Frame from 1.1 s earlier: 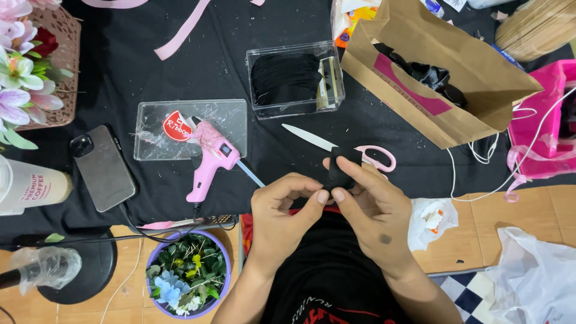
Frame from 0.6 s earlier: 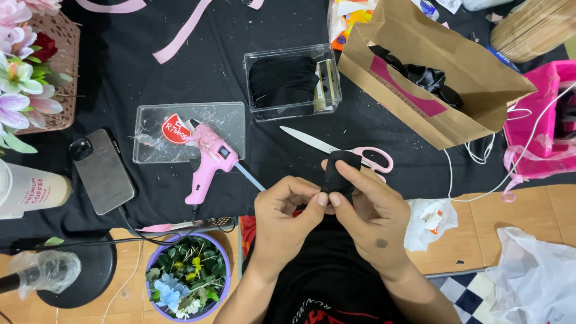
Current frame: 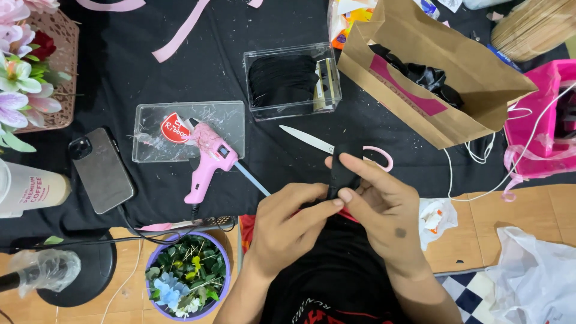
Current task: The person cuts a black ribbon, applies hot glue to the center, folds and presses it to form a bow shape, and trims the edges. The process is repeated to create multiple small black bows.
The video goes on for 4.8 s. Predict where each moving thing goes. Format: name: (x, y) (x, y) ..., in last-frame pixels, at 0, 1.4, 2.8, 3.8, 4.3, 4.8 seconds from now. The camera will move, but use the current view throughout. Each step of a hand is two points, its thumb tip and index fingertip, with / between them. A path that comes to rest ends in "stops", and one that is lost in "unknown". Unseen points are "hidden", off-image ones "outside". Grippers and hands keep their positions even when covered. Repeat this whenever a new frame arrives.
small black ribbon piece: (344, 172) (337, 185) (333, 191) (311, 198) (321, 193) (329, 181)
left hand: (323, 201)/(339, 202) (327, 212)/(325, 212) (326, 207)/(324, 202) (304, 194)/(305, 185) (320, 206)/(307, 165) (328, 190)/(323, 166)
right hand: (340, 191)/(340, 155) (336, 197)/(336, 164) (333, 212)/(335, 176) (331, 212)/(323, 209) (334, 202)/(349, 203) (341, 198)/(346, 181)

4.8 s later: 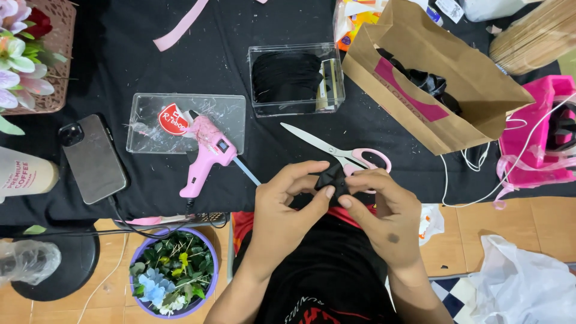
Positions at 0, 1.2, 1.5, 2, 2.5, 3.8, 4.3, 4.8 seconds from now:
small black ribbon piece: (332, 180) (331, 186) (330, 183) (326, 180) (327, 188) (328, 190) (327, 193) (340, 186)
left hand: (331, 190)/(327, 165) (337, 197)/(330, 163) (335, 194)/(326, 161) (327, 190)/(318, 161) (329, 201)/(331, 167) (333, 205)/(334, 168) (337, 208)/(336, 173) (331, 197)/(323, 160)
right hand: (342, 198)/(348, 181) (343, 198)/(351, 175) (344, 193)/(352, 172) (337, 204)/(336, 197) (336, 200)/(347, 198) (337, 192)/(338, 202) (334, 194)/(342, 207) (356, 187)/(355, 205)

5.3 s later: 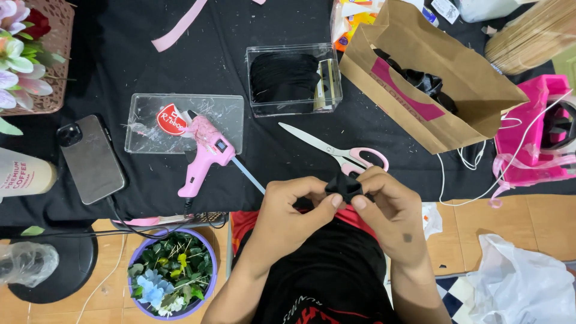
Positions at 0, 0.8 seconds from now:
left hand: (336, 199)/(339, 199) (337, 201)/(339, 212)
right hand: (354, 194)/(352, 201) (350, 203)/(346, 211)

